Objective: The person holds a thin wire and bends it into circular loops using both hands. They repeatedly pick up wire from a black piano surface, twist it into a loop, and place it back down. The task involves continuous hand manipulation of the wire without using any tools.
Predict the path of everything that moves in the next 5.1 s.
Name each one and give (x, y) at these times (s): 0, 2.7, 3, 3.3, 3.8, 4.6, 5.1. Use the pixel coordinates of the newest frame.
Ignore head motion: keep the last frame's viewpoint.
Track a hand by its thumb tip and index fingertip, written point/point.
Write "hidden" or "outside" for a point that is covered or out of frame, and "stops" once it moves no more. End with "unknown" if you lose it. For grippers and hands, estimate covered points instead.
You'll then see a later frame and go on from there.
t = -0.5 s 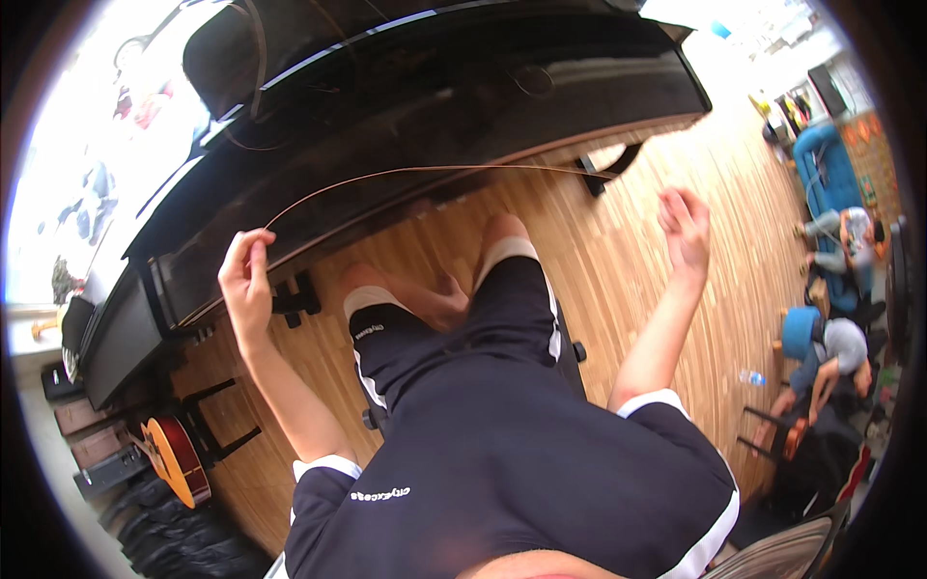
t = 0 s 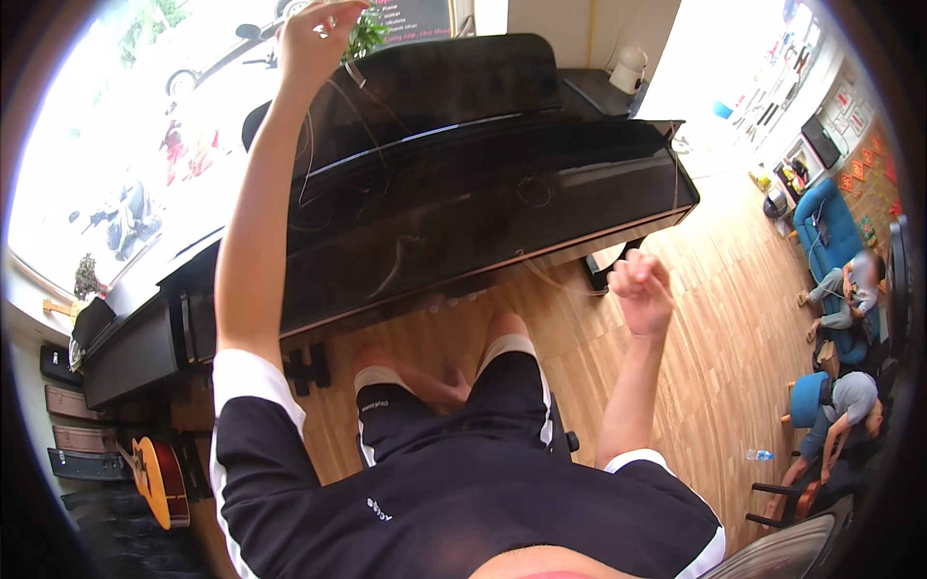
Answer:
long copper-colored wire: (398, 246) (450, 151) (459, 151) (435, 158) (435, 158) hidden hidden
small coiled silver wire loop: (535, 191) (535, 191) (535, 191) (535, 191) (497, 241) (438, 351) (420, 362)
left hand: (357, 10)/(365, 2) (447, 198)/(447, 194) (448, 200)/(447, 189) (444, 207)/(435, 184) (464, 249)/(458, 232) (426, 339)/(422, 335) (420, 350)/(406, 352)
right hand: (651, 274)/(642, 283) (406, 25)/(422, 22) (451, 11)/(462, 11) (548, 149)/(548, 141) (502, 223)/(503, 219) (463, 333)/(463, 325) (448, 355)/(446, 347)

